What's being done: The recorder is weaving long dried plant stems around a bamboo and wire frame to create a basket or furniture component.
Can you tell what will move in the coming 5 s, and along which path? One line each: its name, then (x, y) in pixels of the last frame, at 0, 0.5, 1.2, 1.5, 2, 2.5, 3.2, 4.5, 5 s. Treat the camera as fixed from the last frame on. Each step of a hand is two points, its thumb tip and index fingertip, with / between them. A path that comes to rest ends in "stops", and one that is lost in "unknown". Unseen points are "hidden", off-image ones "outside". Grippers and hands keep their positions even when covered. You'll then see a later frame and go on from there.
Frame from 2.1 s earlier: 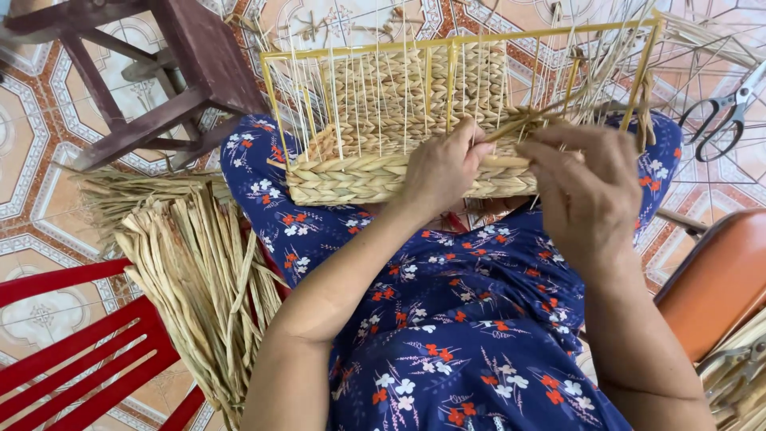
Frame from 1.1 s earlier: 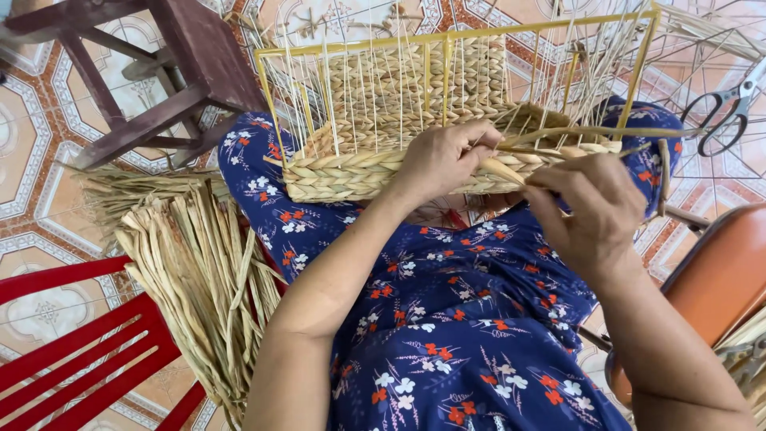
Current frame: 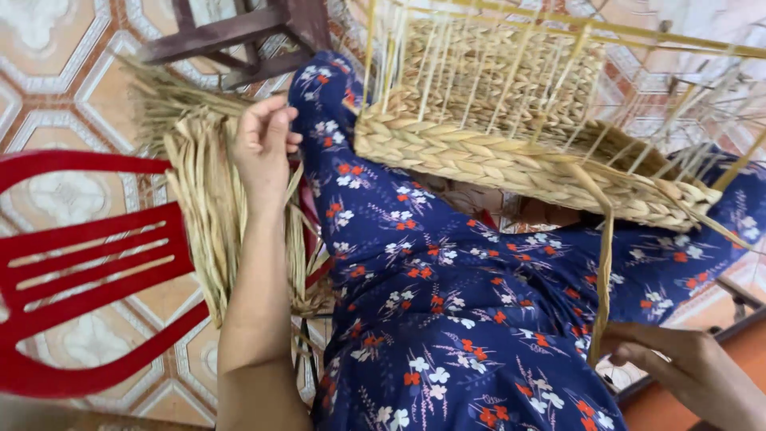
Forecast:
woven basket with yellow wire frame: (533, 120) (533, 120) (533, 120) (545, 117) (544, 110) (537, 110) (536, 112) (532, 85) (532, 85)
long dried plant stem: hidden (279, 166) (644, 253) outside (717, 224) (722, 217) (717, 239) (645, 220) (645, 220)
left hand: (287, 117)/(286, 106) (279, 183)/(275, 178) (534, 182)/(539, 172) (588, 167)/(593, 148) (581, 171)/(580, 162) (590, 147)/(582, 137) (593, 158)/(593, 150) (572, 119)/(577, 106) (567, 124)/(570, 114)
right hand: (633, 330)/(621, 312) (687, 262)/(675, 261) outside outside (610, 171)/(618, 160) (605, 178)/(627, 171) (626, 154)/(632, 137) outside outside

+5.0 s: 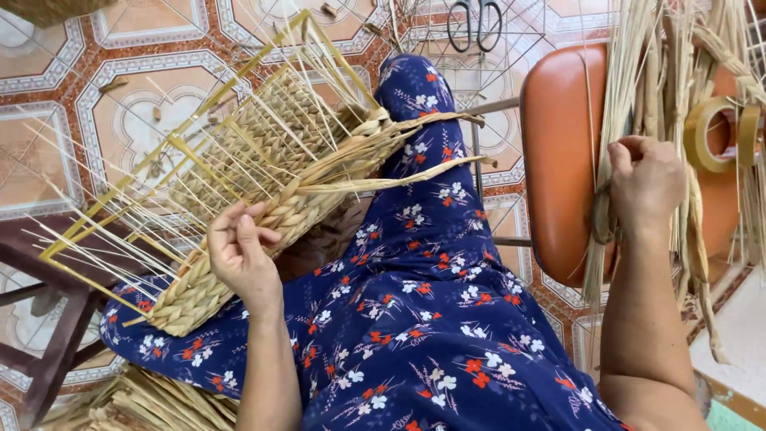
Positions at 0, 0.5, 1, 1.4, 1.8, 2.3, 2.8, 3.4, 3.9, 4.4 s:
bundle of thin bamboo sticks: hidden hidden (702, 105) (686, 115) (402, 142) (314, 184) (306, 201) (282, 208) (288, 208) (281, 210)
left hand: (244, 218)/(241, 207) (240, 220)/(240, 212) (237, 221)/(238, 214) (266, 219)/(267, 208) (348, 213)/(348, 183) (324, 220)/(334, 205) (340, 245)/(329, 230) (297, 242)/(302, 237) (312, 239)/(313, 235) (305, 238)/(304, 230)
right hand: (619, 146)/(624, 146) (589, 146)/(606, 128) (679, 126)/(697, 123) (685, 115)/(686, 105) (414, 177)/(409, 170) (340, 257)/(341, 252) (312, 174)/(306, 159) (298, 161)/(295, 161) (282, 168)/(284, 165) (280, 168)/(287, 174)

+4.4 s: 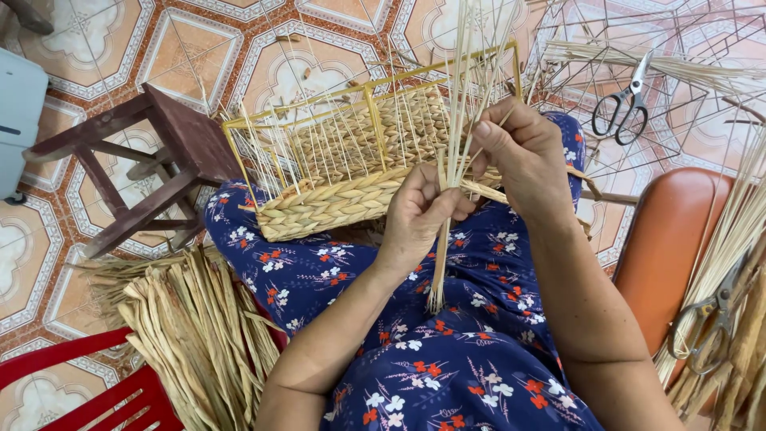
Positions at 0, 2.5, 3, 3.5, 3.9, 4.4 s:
long dried plant stem: (488, 193) (501, 249) (520, 207) (489, 250) (501, 231) hidden
thin bamboo stick: (491, 134) (514, 113) (480, 122) (450, 130) (429, 136) (427, 136)
left hand: (455, 190)/(454, 185) (435, 186)/(437, 176) (446, 176)/(446, 161) (436, 188)/(436, 169) (438, 157)/(432, 144) (439, 152)/(439, 150)
right hand: (481, 125)/(479, 133) (559, 62)/(547, 72) unknown

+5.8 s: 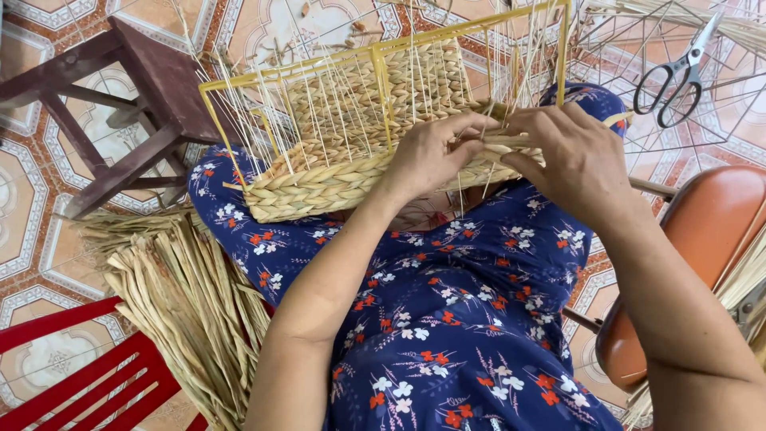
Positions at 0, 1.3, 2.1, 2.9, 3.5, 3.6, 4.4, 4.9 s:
left hand: (486, 147)/(490, 134) (464, 130)/(464, 122) (491, 135)/(481, 136) (500, 132)/(496, 134) (502, 121)/(502, 124) (494, 117)/(495, 114) (527, 139)/(516, 136) (509, 131)/(511, 120)
right hand: (506, 155)/(517, 124) (543, 153)/(534, 151) (525, 135)/(526, 128) (549, 116)/(529, 116) (560, 146)/(576, 137) (568, 148)/(590, 140) (536, 135)/(539, 128) (548, 98)/(546, 101)

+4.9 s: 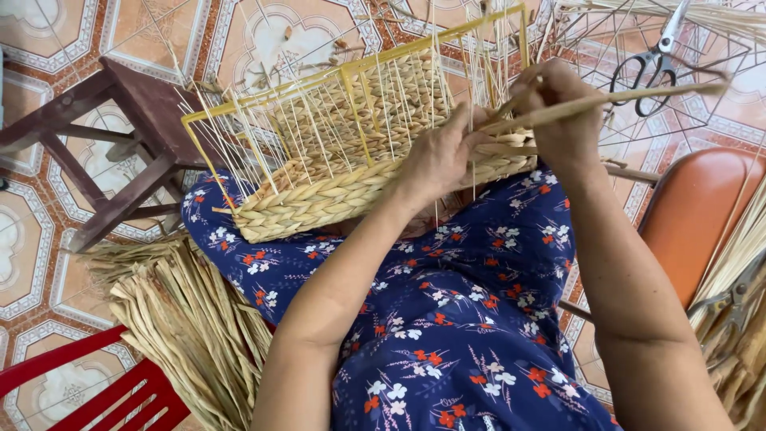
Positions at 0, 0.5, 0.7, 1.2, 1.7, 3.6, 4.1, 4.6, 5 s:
long flat dried plant stem: hidden hidden hidden hidden hidden hidden hidden (165, 303) (127, 255)
left hand: (483, 131)/(483, 120) (495, 137)/(500, 133) (500, 124)/(502, 119) (493, 129)/(494, 108) (509, 129)/(499, 127) (108, 342)/(97, 337) (213, 303)/(213, 302) (171, 308)/(170, 305) (127, 275)/(144, 266)
right hand: (517, 96)/(517, 99) (540, 122)/(534, 104) (529, 130)/(536, 119) (534, 178)/(542, 162) (522, 127)/(521, 113) unknown

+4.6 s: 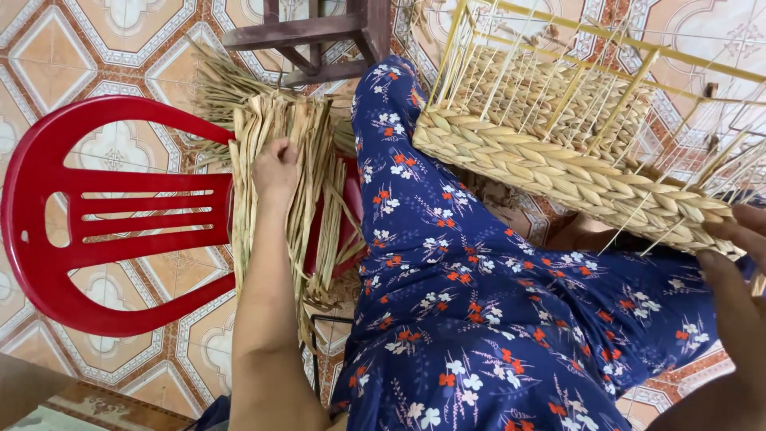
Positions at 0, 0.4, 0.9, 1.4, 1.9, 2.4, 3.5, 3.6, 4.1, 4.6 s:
woven basket with yellow wire frame: (580, 132) (580, 132) (580, 132) (580, 132) (578, 131) (582, 132) (579, 134) (575, 136) (588, 150) (598, 152)
long flat dried plant stem: (291, 141) (344, 78) (689, 191) outside outside outside outside outside outside outside
left hand: (293, 150)/(291, 146) (333, 96)/(346, 98) (513, 203)/(520, 185) (693, 220)/(705, 210) outside (764, 242)/outside outside/(746, 231) outside (325, 71)/(351, 68) (272, 114)/(281, 107)
right hand: (718, 254)/(727, 232) (590, 198)/(582, 176) outside outside outside outside outside outside outside outside

